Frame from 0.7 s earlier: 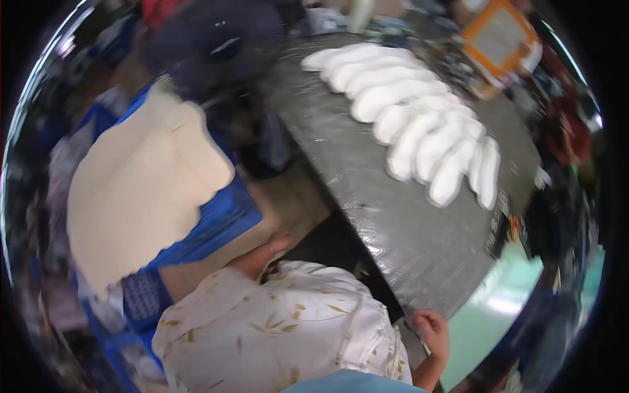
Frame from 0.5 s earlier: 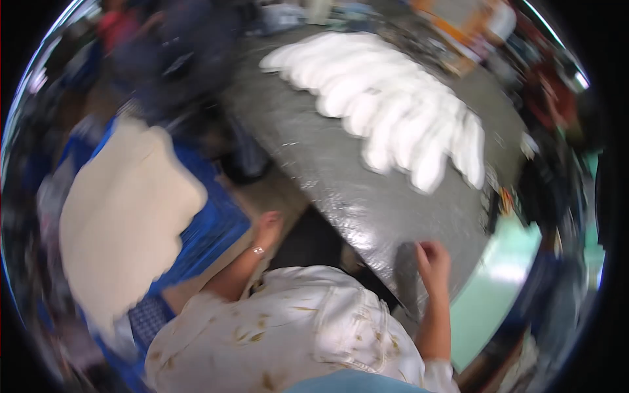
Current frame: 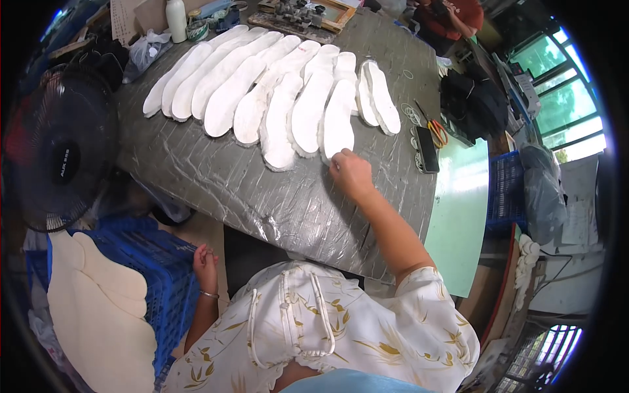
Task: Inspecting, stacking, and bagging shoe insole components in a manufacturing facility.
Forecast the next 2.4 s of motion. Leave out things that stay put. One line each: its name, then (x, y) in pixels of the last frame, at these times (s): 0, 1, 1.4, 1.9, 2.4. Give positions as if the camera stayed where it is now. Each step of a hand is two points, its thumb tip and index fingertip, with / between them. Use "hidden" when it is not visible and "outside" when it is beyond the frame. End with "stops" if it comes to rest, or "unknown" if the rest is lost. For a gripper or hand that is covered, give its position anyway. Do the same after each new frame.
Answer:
white fleece-backed insole: (339, 120) (352, 115) (359, 114) (335, 62) (336, 60)
left hand: (208, 251)/(205, 245) (311, 197)/(315, 176) (342, 129)/(342, 126) (321, 38)/(316, 38) (325, 32)/(320, 31)
right hand: (333, 164)/(338, 163) (360, 152)/(364, 151) (364, 132)/(362, 126) (345, 116)/(347, 118) (344, 116)/(346, 117)

